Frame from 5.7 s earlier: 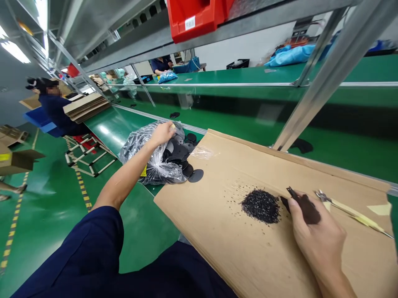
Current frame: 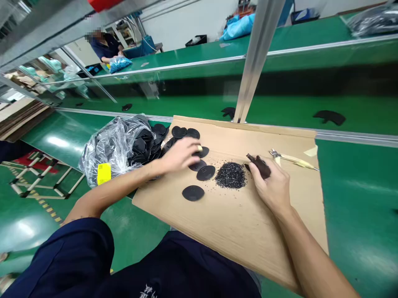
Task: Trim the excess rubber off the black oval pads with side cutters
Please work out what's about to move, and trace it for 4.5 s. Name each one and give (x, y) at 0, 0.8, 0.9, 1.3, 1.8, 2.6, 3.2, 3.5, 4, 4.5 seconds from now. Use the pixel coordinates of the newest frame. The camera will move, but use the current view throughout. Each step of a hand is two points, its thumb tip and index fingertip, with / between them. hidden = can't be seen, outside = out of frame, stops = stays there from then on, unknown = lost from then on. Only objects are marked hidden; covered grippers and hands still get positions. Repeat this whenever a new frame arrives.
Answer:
curved black rubber piece: (261, 167) (259, 165) (259, 166) (258, 165) (258, 166) (263, 168) (258, 169) (240, 177) stops
black oval pad: hidden hidden hidden hidden hidden hidden (208, 141) (230, 173) (231, 176) (231, 177)
pile of black oval pads: (188, 151) (182, 143) (182, 143) (182, 143) (182, 145) (180, 148) (180, 144) stops
left hand: (199, 161)/(201, 153) (155, 144)/(150, 138) (152, 145)/(145, 140) (163, 155)/(161, 144) (180, 141)/(182, 140) (201, 135)/(196, 132) (209, 140)/(211, 136) (231, 166)/(232, 161) (228, 170)/(231, 163) (228, 171)/(233, 163)
right hand: (251, 162)/(249, 157) (248, 161)/(249, 157) (247, 160)/(248, 156) (247, 161)/(247, 157) (249, 163)/(248, 158) (253, 162)/(250, 157) (257, 163)/(256, 157) (237, 173)/(233, 167) (232, 173)/(231, 171) (232, 175)/(233, 175)

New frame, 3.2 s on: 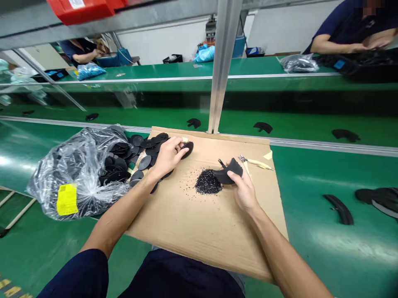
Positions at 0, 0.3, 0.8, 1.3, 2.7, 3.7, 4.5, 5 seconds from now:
yellow-handled side cutters: (248, 164) (248, 164) (248, 164) (248, 164) (248, 164) (248, 164) (246, 162) (218, 180)
curved black rubber piece: (229, 172) (214, 181) (212, 181) (212, 182) (201, 190) (200, 188) (193, 181) (198, 179)
black oval pad: (186, 149) (206, 178) (207, 180) (207, 181) (200, 192) (198, 190) (192, 182) (196, 181)
left hand: (187, 148)/(188, 144) (206, 171)/(207, 166) (204, 175)/(206, 168) (204, 176)/(208, 168) (203, 192)/(206, 182) (200, 186)/(205, 183) (201, 183)/(202, 176) (201, 181)/(201, 175)
right hand: (228, 167)/(227, 162) (211, 177)/(208, 172) (208, 178)/(207, 176) (208, 179)/(209, 179) (206, 192)/(199, 185) (205, 192)/(201, 184) (242, 168)/(243, 161) (212, 185)/(211, 174)

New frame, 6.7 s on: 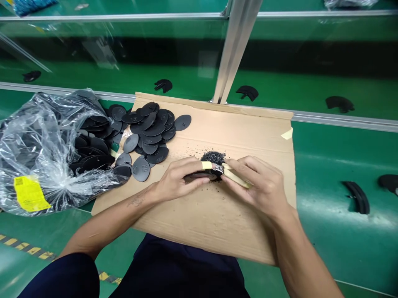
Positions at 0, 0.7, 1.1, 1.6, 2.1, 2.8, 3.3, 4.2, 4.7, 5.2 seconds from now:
yellow-handled side cutters: (231, 174) (221, 185) (237, 172) (229, 176) (229, 178) (241, 166) (247, 180) (244, 153) (263, 163) (251, 189)
curved black rubber piece: (203, 174) (201, 173) (203, 172) (200, 175) (201, 177) (206, 170) (206, 184) (131, 79) (125, 80) (106, 83)
curved black rubber piece: (164, 85) (164, 85) (164, 85) (164, 85) (164, 85) (164, 85) (164, 85) (164, 85) (134, 28) (223, 167)
black oval pad: (201, 176) (200, 175) (202, 174) (199, 178) (200, 181) (205, 172) (205, 187) (131, 79) (125, 80) (106, 83)
left hand: (209, 180)/(216, 166) (203, 173)/(209, 167) (195, 168)/(208, 165) (204, 176)/(210, 170) (206, 178)/(211, 172) (206, 174)/(208, 164) (215, 163)/(223, 166) (129, 69)/(129, 76) (140, 66)/(143, 66) (202, 143)/(201, 149)
right hand: (224, 173)/(223, 163) (215, 180)/(212, 172) (230, 168)/(225, 157) (226, 171)/(221, 163) (227, 170)/(223, 166) (238, 162)/(231, 157) (235, 168)/(230, 165) (235, 161)/(236, 148) (249, 156)/(243, 148) (231, 170)/(227, 169)

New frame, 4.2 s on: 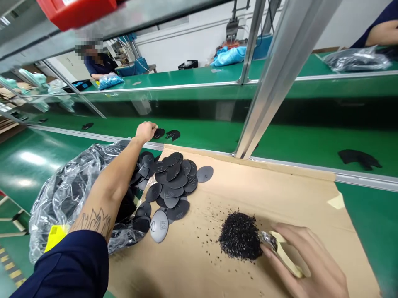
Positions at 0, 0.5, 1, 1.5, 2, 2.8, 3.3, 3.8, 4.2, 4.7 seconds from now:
yellow-handled side cutters: (281, 250) (304, 265) (283, 285) (319, 269) (286, 266) (284, 272) (283, 274) (281, 273) (288, 274) outside
curved black rubber piece: (158, 133) (155, 142) (144, 176) stops
curved black rubber piece: (173, 134) (176, 126) (244, 241) (262, 245) (253, 265) (246, 264) (244, 263) (243, 261) (246, 261) (241, 259)
black oval pad: (158, 133) (155, 142) (144, 176) stops
black oval pad: (204, 174) (204, 174) (204, 174) (228, 209) (241, 258) (243, 266) (241, 265) (241, 264) (245, 265) (240, 267)
left hand: (158, 126)/(157, 131) (168, 129)/(170, 128) (222, 210)/(221, 214) (229, 209)/(235, 199) (225, 239)/(238, 249) (241, 258)/(239, 244) (238, 255)/(234, 250) (239, 259)/(235, 252) (244, 262)/(242, 247) (246, 280)/(246, 255)
right hand: (265, 242)/(265, 226) (285, 242)/(275, 234) (264, 266)/(258, 263) (284, 264)/(275, 242) (257, 273)/(251, 248) (250, 273)/(257, 261) (247, 273)/(253, 256) (247, 272)/(254, 258) (252, 268)/(256, 256) (251, 273)/(256, 275)

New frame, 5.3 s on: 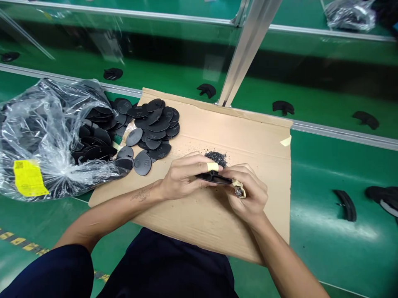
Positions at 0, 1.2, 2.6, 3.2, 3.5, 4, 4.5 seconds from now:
yellow-handled side cutters: (239, 190) (237, 192) (233, 179) (232, 178) (231, 176) (237, 171) (227, 192)
curved black rubber piece: (215, 177) (214, 181) (208, 175) (209, 176) (207, 173) (211, 170) (212, 176)
black oval pad: (213, 179) (213, 183) (206, 177) (207, 178) (206, 174) (210, 172) (210, 178)
left hand: (219, 182)/(226, 169) (216, 182)/(226, 173) (214, 180)/(220, 170) (215, 184)/(221, 172) (213, 180)/(221, 165) (212, 172)/(215, 163) (201, 167)/(214, 167)
right hand: (222, 180)/(220, 177) (223, 181)/(221, 181) (228, 171)/(223, 165) (228, 170)/(223, 166) (231, 170)/(225, 171) (232, 168)/(226, 164) (219, 181)/(215, 178)

